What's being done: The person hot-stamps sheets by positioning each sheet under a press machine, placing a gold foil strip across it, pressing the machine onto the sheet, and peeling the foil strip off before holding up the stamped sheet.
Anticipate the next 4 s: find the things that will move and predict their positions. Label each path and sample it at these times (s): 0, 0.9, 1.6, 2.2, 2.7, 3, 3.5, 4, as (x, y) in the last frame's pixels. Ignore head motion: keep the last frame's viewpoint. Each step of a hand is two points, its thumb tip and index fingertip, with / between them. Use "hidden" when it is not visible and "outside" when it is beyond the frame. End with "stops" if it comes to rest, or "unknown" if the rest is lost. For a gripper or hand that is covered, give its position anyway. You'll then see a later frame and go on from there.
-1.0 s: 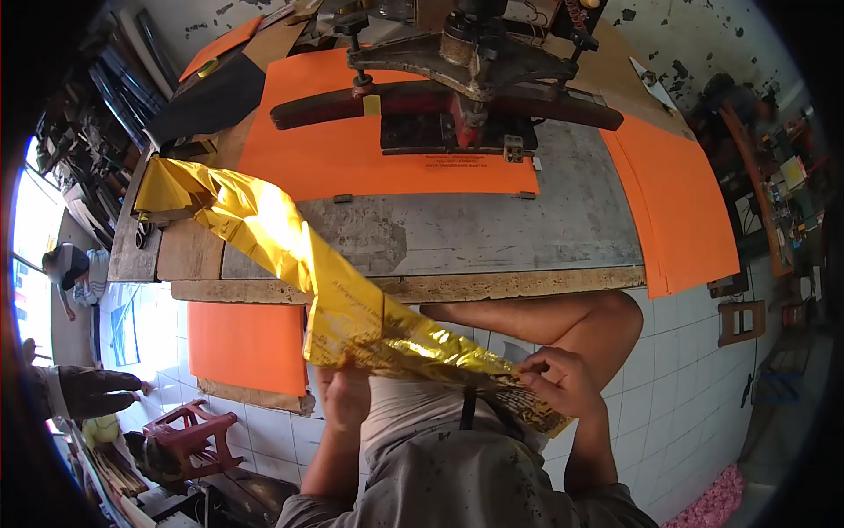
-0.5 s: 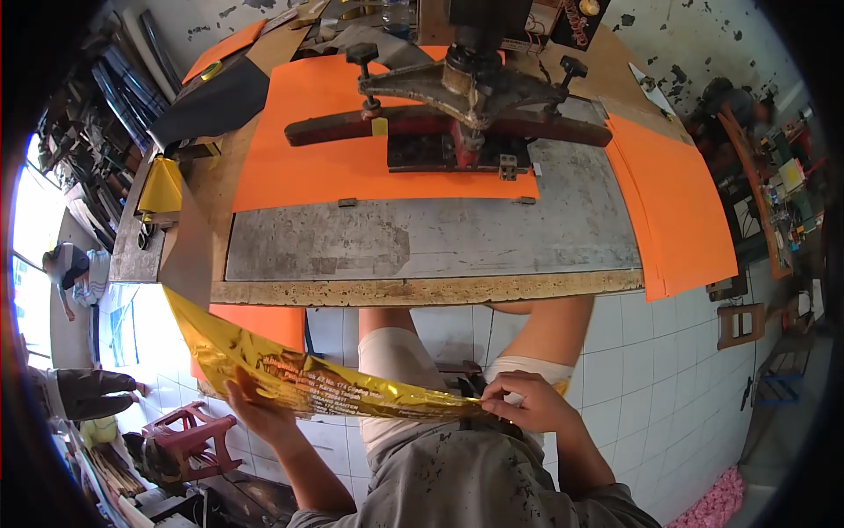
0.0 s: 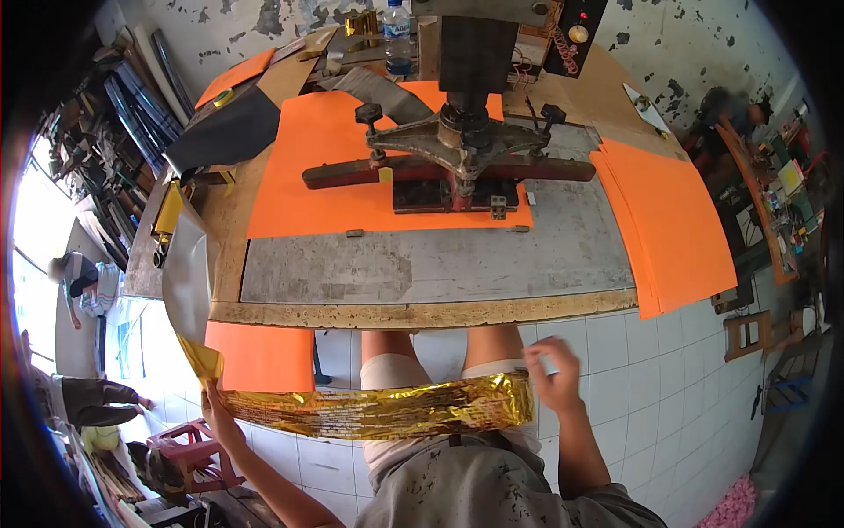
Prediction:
gold foil strip: (336, 413) (400, 380) stops
orange sheet with stamped text: (359, 201) (359, 201) (362, 194) (359, 192) (362, 194) (366, 188) (431, 320) (443, 324)
left hand: (208, 386)/(215, 381) (211, 316)/(205, 297) (261, 231)/(245, 216) (259, 212)/(248, 192) (255, 206)/(248, 191) (245, 209)/(242, 190) (235, 393)/(246, 371) (260, 382)/(266, 355)
right hand: (530, 356)/(532, 349) (584, 323)/(592, 310) (521, 202)/(526, 189) (511, 203)/(519, 188) (507, 199)/(519, 188) (528, 187)/(535, 180) (568, 373)/(568, 352) (574, 363)/(576, 324)

